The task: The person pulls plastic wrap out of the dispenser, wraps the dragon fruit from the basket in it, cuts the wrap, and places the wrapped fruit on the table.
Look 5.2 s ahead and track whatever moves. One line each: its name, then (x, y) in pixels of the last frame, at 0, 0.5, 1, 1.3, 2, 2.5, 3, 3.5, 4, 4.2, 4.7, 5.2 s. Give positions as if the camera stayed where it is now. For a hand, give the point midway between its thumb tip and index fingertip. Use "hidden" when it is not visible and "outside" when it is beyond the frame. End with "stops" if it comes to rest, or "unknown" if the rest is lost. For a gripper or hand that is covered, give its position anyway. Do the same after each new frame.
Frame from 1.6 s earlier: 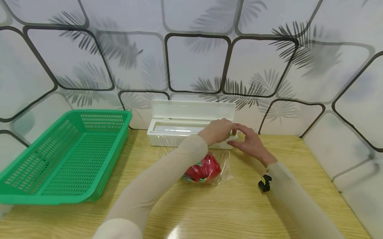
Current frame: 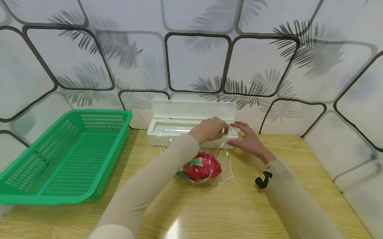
green slide cutter tab: (223, 131) (223, 130) (223, 131) (222, 131) (219, 130) (216, 130) (215, 130) (212, 130) (207, 130) (205, 131) (203, 130) (202, 130)
left hand: (224, 135) (223, 135) (223, 135) (223, 135) (220, 135) (217, 134) (216, 134) (213, 135) (208, 134) (206, 134) (203, 133) (203, 134)

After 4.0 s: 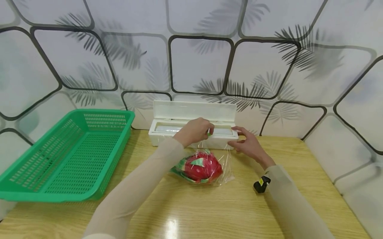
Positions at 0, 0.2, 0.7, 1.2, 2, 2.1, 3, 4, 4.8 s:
green slide cutter tab: (208, 131) (207, 132) (204, 131) (204, 131) (200, 131) (200, 131) (198, 131) (196, 132) (195, 132)
left hand: (210, 135) (207, 135) (205, 134) (204, 134) (201, 134) (200, 134) (199, 134) stops

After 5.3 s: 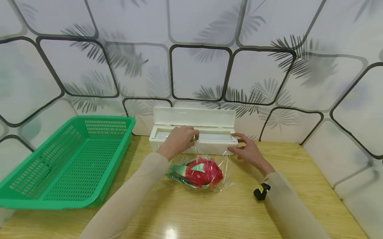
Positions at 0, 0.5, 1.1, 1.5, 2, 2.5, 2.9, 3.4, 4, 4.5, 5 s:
green slide cutter tab: (194, 137) (193, 137) (193, 137) (192, 137) (189, 137) (187, 137) (184, 137) (183, 137) (181, 137) (177, 137) (175, 137)
left hand: (196, 140) (195, 140) (194, 141) (193, 140) (190, 140) (189, 140) (186, 140) (185, 140) (183, 140) (177, 139) (176, 139)

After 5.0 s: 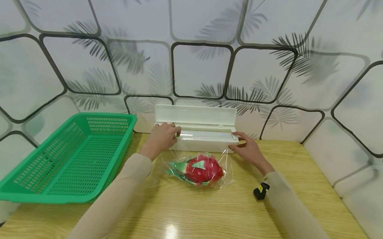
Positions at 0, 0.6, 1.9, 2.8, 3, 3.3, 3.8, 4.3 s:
left hand: (177, 137) (176, 137) (174, 136) (172, 135) (172, 135) (172, 136) (169, 136) (167, 135)

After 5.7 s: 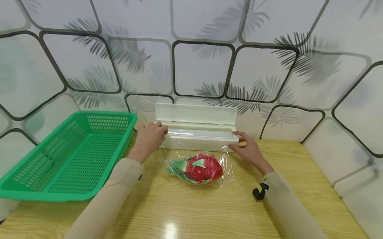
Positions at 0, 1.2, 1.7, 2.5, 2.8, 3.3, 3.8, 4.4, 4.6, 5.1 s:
left hand: (165, 134) (163, 134) (162, 134) (161, 134) (161, 133) (160, 133) (159, 133) (157, 133) (162, 134) (170, 136)

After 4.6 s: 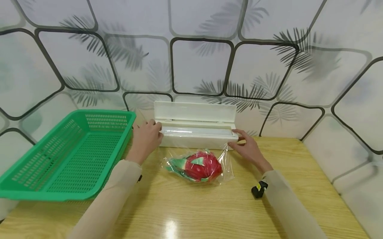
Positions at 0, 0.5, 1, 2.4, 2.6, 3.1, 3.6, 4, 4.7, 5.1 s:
red dragon fruit: (200, 167) (200, 167) (200, 167) (197, 165) (198, 165) (196, 166) stops
clear plastic wrap sheet: (199, 163) (199, 163) (198, 164) (194, 163) (195, 164) (192, 165) stops
left hand: (161, 132) (169, 135) (171, 136) (186, 146) (187, 152) (188, 163) (185, 179) (175, 167) (172, 167) (171, 166)
right hand: (230, 136) (231, 136) (237, 132) (187, 168) (188, 167) (191, 166) (188, 166) (188, 169) (187, 169) (192, 163)

